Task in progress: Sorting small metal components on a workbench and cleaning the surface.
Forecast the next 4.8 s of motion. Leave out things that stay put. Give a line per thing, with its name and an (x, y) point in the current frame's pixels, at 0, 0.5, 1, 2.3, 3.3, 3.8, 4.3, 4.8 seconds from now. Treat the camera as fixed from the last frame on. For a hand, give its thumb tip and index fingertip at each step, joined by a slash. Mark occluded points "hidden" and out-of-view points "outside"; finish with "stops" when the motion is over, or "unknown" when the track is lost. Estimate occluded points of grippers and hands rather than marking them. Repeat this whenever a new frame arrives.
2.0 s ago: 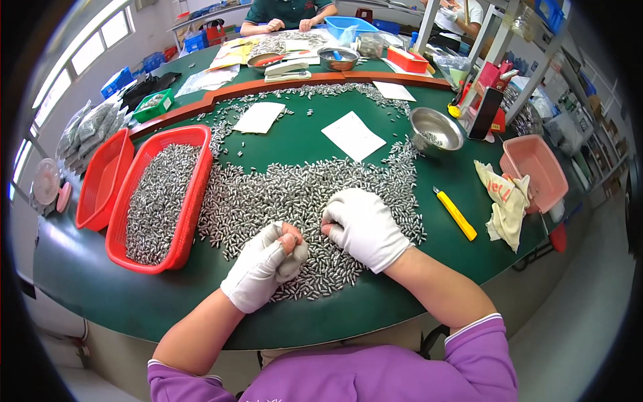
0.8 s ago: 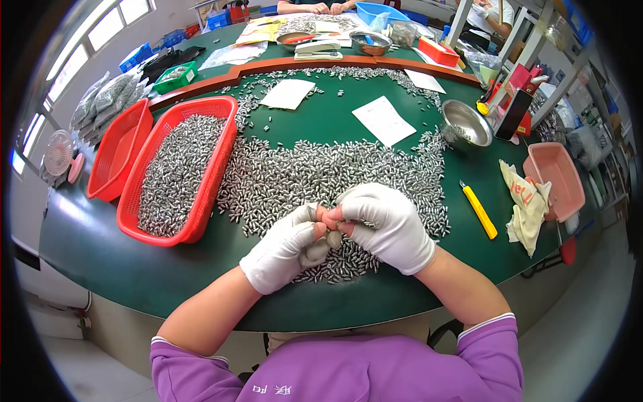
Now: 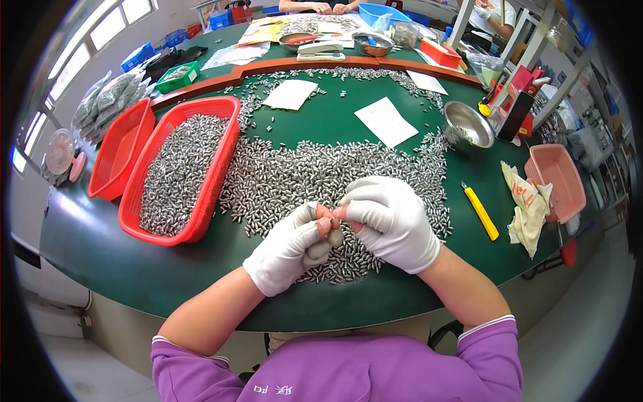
yellow utility knife: (481, 212) (481, 212) (481, 212) (440, 274) (361, 307) (359, 307) (337, 316) (527, 282)
left hand: (329, 219)/(331, 221) (332, 213)/(331, 217) (331, 210)/(332, 215) (331, 293)/(326, 291) (329, 297)/(326, 295) (324, 297)/(322, 294) (231, 258)/(231, 251) (225, 236)/(233, 231)
right hand: (350, 221)/(343, 211) (355, 218)/(355, 200) (358, 208)/(355, 189) (452, 290)/(453, 265) (377, 338)/(362, 305) (373, 337)/(363, 300) (350, 311)/(346, 295) (509, 283)/(516, 281)

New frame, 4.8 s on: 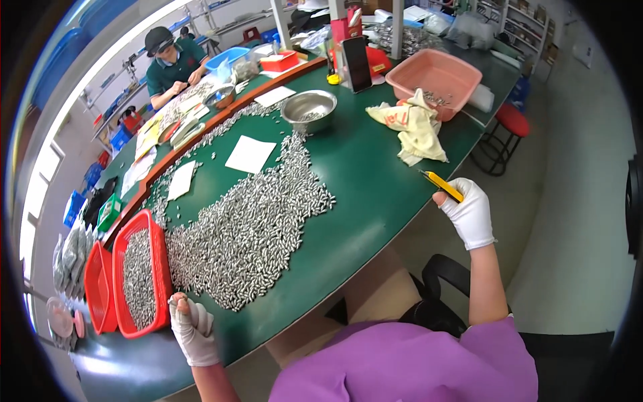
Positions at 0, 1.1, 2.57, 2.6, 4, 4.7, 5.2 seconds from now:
yellow utility knife: (444, 186) (354, 156) stops
handful of small silver metal parts: hidden (193, 258) (214, 262) (215, 263) hidden hidden hidden
left hand: (177, 302)/(181, 296) (185, 254)/(197, 253) (207, 260)/(212, 257) (208, 259)/(213, 256) (213, 259)/(226, 259) (211, 258)/(222, 257) (217, 264)/(223, 263)
right hand: (431, 199)/(440, 192) (251, 233)/(252, 228) (235, 236)/(231, 230) (234, 237)/(230, 230) (230, 261)/(222, 251) (230, 259)/(220, 249) (230, 264)/(224, 253)

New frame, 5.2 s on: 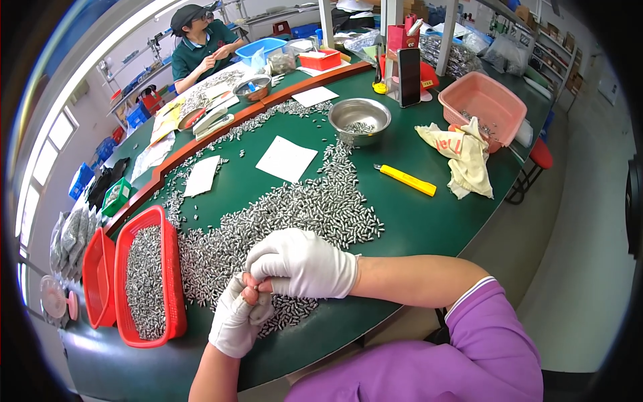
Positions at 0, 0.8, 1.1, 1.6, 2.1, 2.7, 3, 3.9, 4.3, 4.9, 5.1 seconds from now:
yellow utility knife: (407, 180) (407, 180) (407, 180) (407, 180) (407, 180) (409, 203) (369, 327) (336, 335) (330, 334) (413, 186) (417, 192)
handful of small silver metal parts: hidden hidden hidden hidden (260, 282) hidden hidden hidden hidden (247, 274) (241, 275)
left hand: (248, 290)/(252, 286) (254, 289)/(253, 285) (250, 288)/(256, 287) (255, 283)/(263, 284) (253, 282)/(259, 281) (303, 334)/(298, 331) (303, 337)/(297, 332) (301, 333)/(297, 332) (301, 337)/(296, 335) (250, 277)/(251, 276) (246, 277)/(247, 276)
right hand: (264, 291)/(258, 279) (265, 289)/(259, 277) (264, 290)/(259, 278) (268, 282)/(258, 274) (377, 176)/(376, 151) (431, 223)/(421, 218) (382, 339)/(372, 313) (372, 349)/(343, 331) (369, 347)/(338, 331) (417, 207)/(412, 185) (323, 256)/(315, 232)

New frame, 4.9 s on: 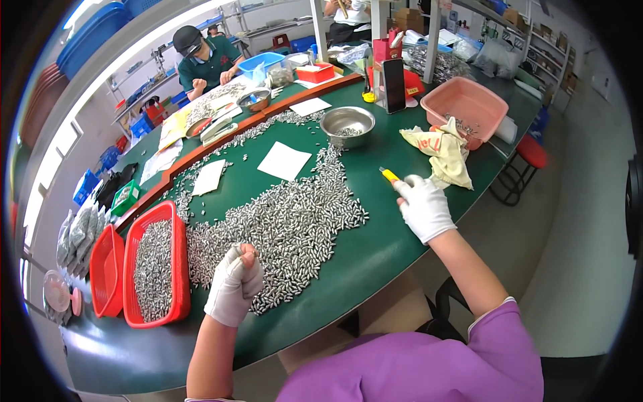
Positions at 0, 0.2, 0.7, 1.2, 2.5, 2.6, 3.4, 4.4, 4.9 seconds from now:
left hand: (250, 255)/(251, 256) (247, 256)/(247, 258) (242, 262)/(244, 264) (242, 265)/(244, 267) (241, 253)/(257, 260) (242, 253)/(258, 259) (245, 255)/(256, 258) (253, 260)/(263, 257) (251, 257)/(258, 258)
right hand: (400, 201)/(394, 182) (312, 239)/(306, 218) (254, 266)/(250, 253) (255, 267)/(250, 255) (270, 242)/(265, 231) (275, 240)/(270, 228) (281, 243)/(281, 237) (264, 256)/(257, 248) (264, 257)/(258, 250)

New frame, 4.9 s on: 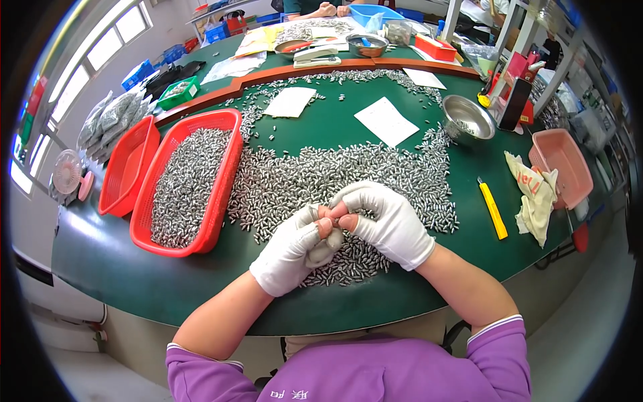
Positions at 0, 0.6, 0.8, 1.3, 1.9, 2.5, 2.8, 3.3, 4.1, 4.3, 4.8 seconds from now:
handful of small silver metal parts: (333, 223) (333, 222) (333, 221) (332, 222) (330, 218) (307, 216) (176, 164) hidden hidden hidden hidden
left hand: (330, 220)/(332, 222) (332, 222)/(335, 225) (330, 219)/(334, 224) (327, 217)/(333, 225) (326, 215)/(332, 218) (300, 210)/(311, 201) (182, 158)/(186, 144) (177, 155)/(169, 143) (310, 228)/(299, 207) stops
right hand: (340, 224)/(337, 212) (340, 221)/(337, 210) (344, 215)/(342, 203) (343, 223)/(342, 209) (348, 214)/(345, 194) (343, 210)/(351, 197) (338, 199)/(347, 192) (334, 199)/(344, 192) (327, 235)/(332, 222) stops

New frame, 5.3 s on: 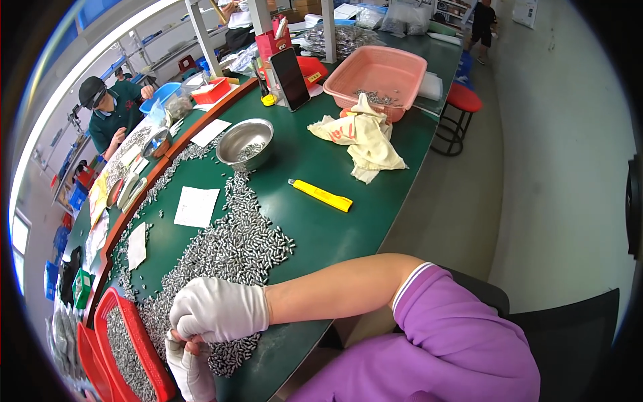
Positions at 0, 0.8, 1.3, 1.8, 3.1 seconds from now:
yellow utility knife: (321, 195) (317, 190) (331, 263) (294, 346) (283, 348)
left hand: (189, 344)/(182, 325) (255, 355)/(249, 353) (262, 357)/(254, 351) stops
right hand: (194, 343)/(188, 334) (318, 200)/(322, 175) (340, 280)/(334, 246) (340, 353)/(293, 344) (323, 360)/(289, 342)

